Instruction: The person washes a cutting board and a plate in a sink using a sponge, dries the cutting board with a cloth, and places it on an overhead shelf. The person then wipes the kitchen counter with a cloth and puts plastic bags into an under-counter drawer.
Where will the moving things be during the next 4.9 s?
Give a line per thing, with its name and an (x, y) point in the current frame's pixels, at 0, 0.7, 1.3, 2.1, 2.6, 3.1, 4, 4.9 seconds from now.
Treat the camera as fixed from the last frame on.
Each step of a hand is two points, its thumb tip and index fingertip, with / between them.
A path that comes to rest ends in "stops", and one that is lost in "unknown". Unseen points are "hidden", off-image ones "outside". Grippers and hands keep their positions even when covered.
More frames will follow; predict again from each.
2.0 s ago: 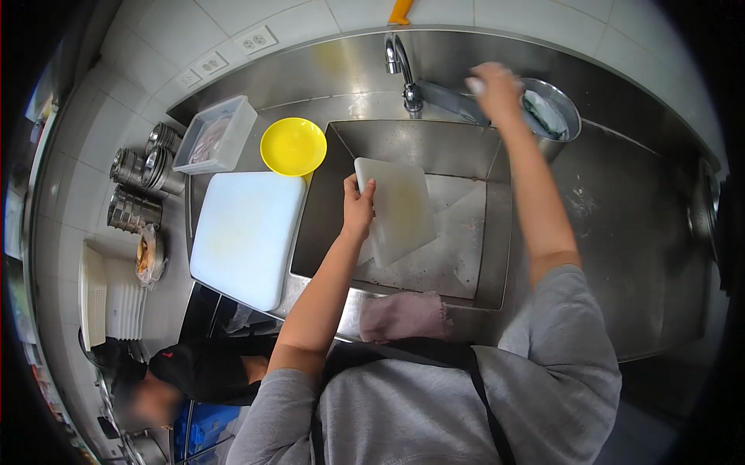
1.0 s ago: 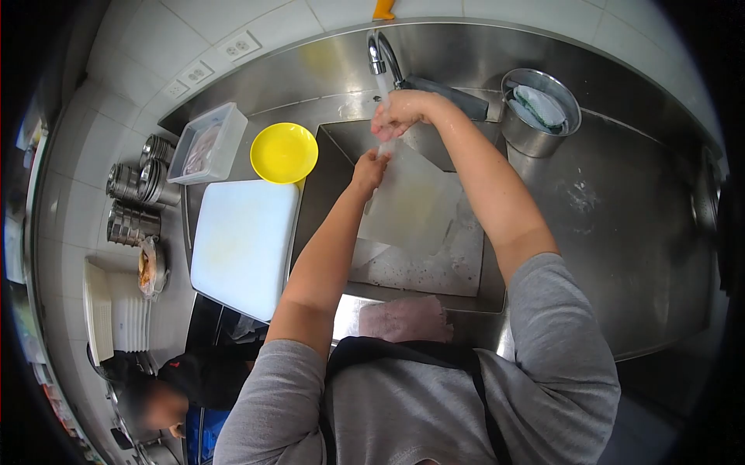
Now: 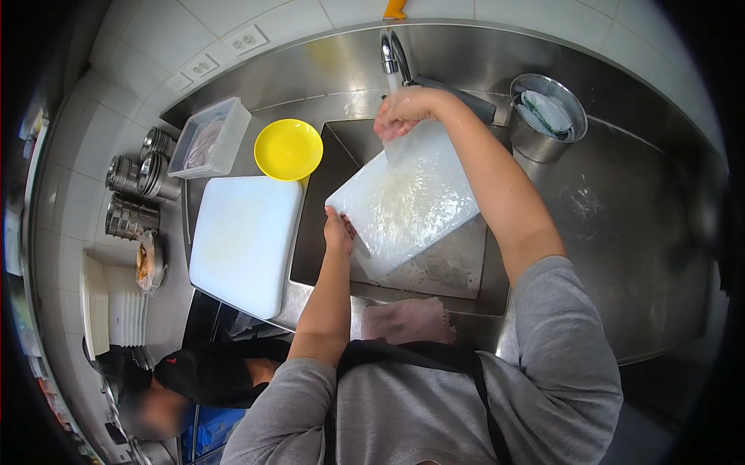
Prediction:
small white cutting board with handle slot: (405, 200) (391, 192) (401, 182) (403, 208) (408, 199) (376, 202) (404, 198) (341, 245)
left hand: (327, 204)/(344, 211) (400, 154)/(388, 154) (397, 144)/(380, 143) (320, 204)/(333, 211) (322, 198)/(340, 205) (344, 135)/(335, 149) (315, 179)/(331, 191) (267, 219)/(279, 230)
right hand: (379, 122)/(380, 127) (371, 116)/(373, 122) (367, 105)/(370, 113) (371, 120)/(374, 130) (375, 111)/(376, 121) (371, 115)/(371, 124) (377, 115)/(379, 124) (305, 166)/(313, 152)

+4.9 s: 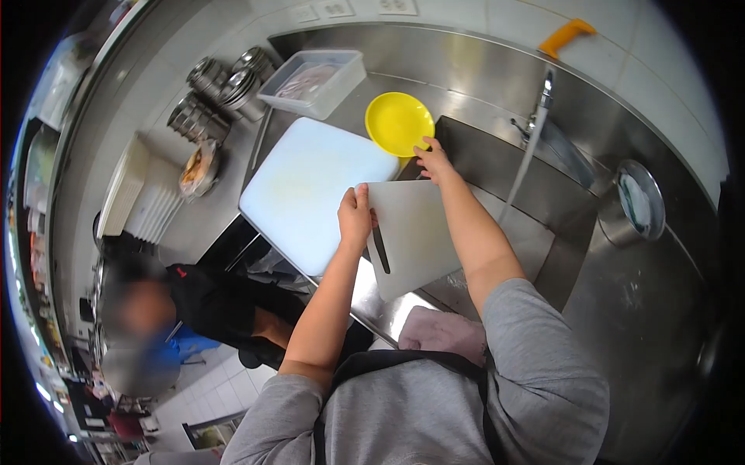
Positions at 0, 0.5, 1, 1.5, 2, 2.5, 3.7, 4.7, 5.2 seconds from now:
small white cutting board with handle slot: (413, 236) (377, 186) (348, 172) stops
yellow plastic scale plate: (399, 124) (473, 141) (467, 231) (461, 235) (482, 210) (475, 209) (502, 216) (491, 223) (508, 230)
left hand: (364, 181)/(370, 196) (287, 187)/(303, 191) (312, 187)/(293, 178) (436, 229)/(431, 216) (445, 200)/(447, 196) (454, 192)/(447, 188) (469, 192)/(478, 197) (471, 195)/(464, 194) (507, 217)/(507, 212)
right hand: (413, 147)/(423, 137) (487, 165)/(501, 152) (498, 220)/(496, 210) (494, 213)/(490, 207) (502, 159)/(496, 162) (497, 162)/(494, 163) (501, 227)/(500, 228) (486, 214)/(486, 213) (513, 182)/(510, 180)

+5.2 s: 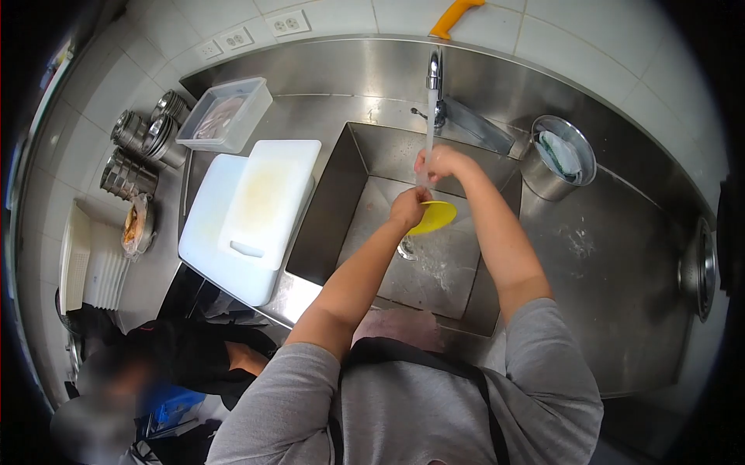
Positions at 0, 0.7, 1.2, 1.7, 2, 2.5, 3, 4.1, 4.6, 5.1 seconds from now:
small white cutting board with handle slot: (269, 200) (269, 200) (269, 200) (270, 195) (265, 197) (280, 172) (273, 199) (293, 238) (305, 282) (279, 296)
yellow plastic scale plate: (430, 216) (435, 190) (431, 230) (440, 301) (444, 296) (451, 291) (452, 291) (433, 306) (471, 359) (480, 340)
chrome faucet lever: (419, 113) (433, 117) (435, 123) stops
left hand: (427, 203)/(427, 198) (419, 168)/(418, 164) (377, 213)/(371, 201) (247, 248)/(223, 249) (221, 237)/(215, 242) (225, 158)/(227, 136) (218, 175)/(208, 163) (220, 296)/(200, 294) (235, 365)/(222, 357) (225, 384)/(223, 372)
right hand: (424, 169)/(422, 168) (429, 124)/(425, 108) (446, 225)/(448, 215) (452, 288)/(451, 279) (462, 288)/(462, 276) (470, 284)/(469, 270) (471, 282)/(470, 270) (449, 296)/(448, 281) (500, 363)/(499, 345) (514, 350)/(514, 325)

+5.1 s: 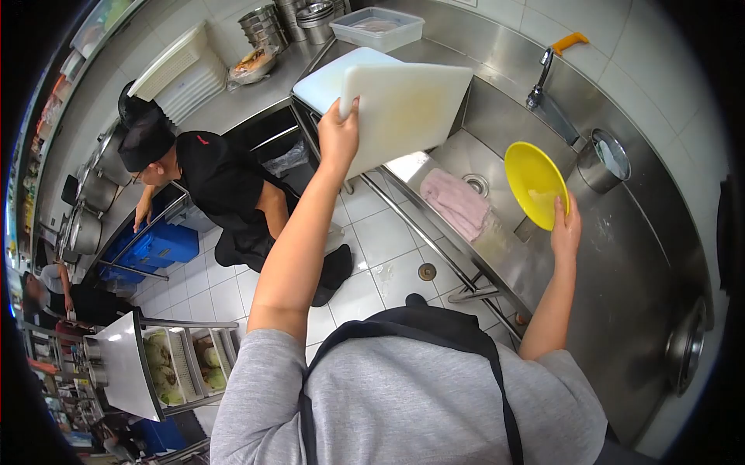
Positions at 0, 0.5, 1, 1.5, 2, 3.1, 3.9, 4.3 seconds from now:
small white cutting board with handle slot: (402, 113) (432, 131) (433, 122) (426, 110) (418, 123) (251, 389) (302, 443) (220, 396)
yellow plastic scale plate: (537, 185) (545, 175) (490, 181) (511, 163) (506, 171) (393, 283) (259, 329) (200, 319)
left hand: (359, 101)/(357, 100) (374, 104)/(368, 98) (385, 104)/(379, 111) (369, 94)/(368, 103) (359, 114)/(361, 120) (254, 385)/(246, 379) (309, 447)/(310, 449) (229, 399)/(228, 403)
right hand: (559, 196)/(560, 185) (570, 173)/(569, 165) (524, 185)/(507, 168) (543, 175)/(531, 152) (538, 184)/(528, 163) (390, 272)/(387, 272) (255, 321)/(256, 318) (194, 309)/(196, 309)

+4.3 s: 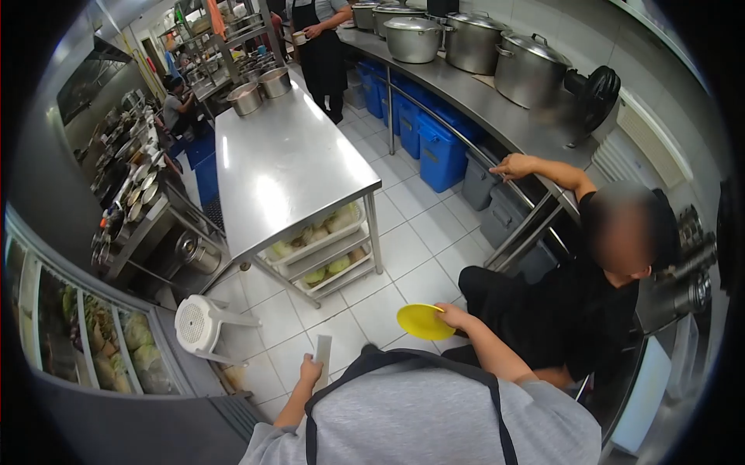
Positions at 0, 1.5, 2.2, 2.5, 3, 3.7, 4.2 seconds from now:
small white cutting board with handle slot: (322, 355) (366, 68) (334, 51) (327, 44) (307, 46) (295, 39) (282, 38)
yellow plastic scale plate: (425, 321) (391, 77) (344, 49) (341, 47) (346, 24) (333, 24) (319, 22)
left hand: (321, 360)/(311, 354) (350, 66)/(349, 67) (323, 49)/(322, 51) (314, 43)/(312, 45) (300, 45)/(300, 47) (288, 38)/(288, 40) (277, 37)/(277, 38)
right hand: (435, 311)/(434, 309) (395, 82)/(396, 78) (354, 53)/(350, 48) (344, 46)/(344, 46) (353, 24)/(354, 26) (339, 22)/(337, 25) (324, 22)/(326, 23)

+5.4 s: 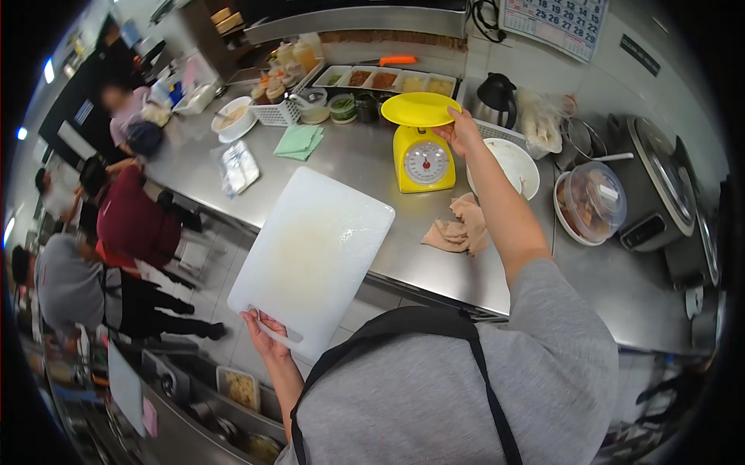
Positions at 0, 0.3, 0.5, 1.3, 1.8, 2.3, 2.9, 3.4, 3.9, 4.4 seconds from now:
small white cutting board with handle slot: (312, 258) (307, 221) (312, 208) (387, 186) (463, 233) (534, 219) (524, 198) (553, 224) (543, 199) (540, 262)
peach wiping cloth: (458, 228) (458, 228) (458, 228) (462, 207) (542, 223) (495, 244) (534, 263) (562, 177) (501, 299) (600, 371)
left hand: (241, 311)/(254, 315) (228, 250)/(239, 257) (232, 229)/(244, 237) (310, 161)/(316, 174) (431, 194)/(450, 185) (484, 162)/(500, 162) (493, 145)/(507, 146) (515, 151)/(527, 159) (484, 117)/(500, 131) (470, 159)/(459, 180)
right hand: (451, 104)/(449, 103) (448, 115)/(446, 112) (443, 118)/(446, 115) (447, 228)/(459, 204) (539, 244)/(564, 218) (473, 267)/(490, 236) (510, 274)/(530, 255) (517, 216)/(536, 172) (529, 306)/(537, 284) (613, 373)/(633, 340)

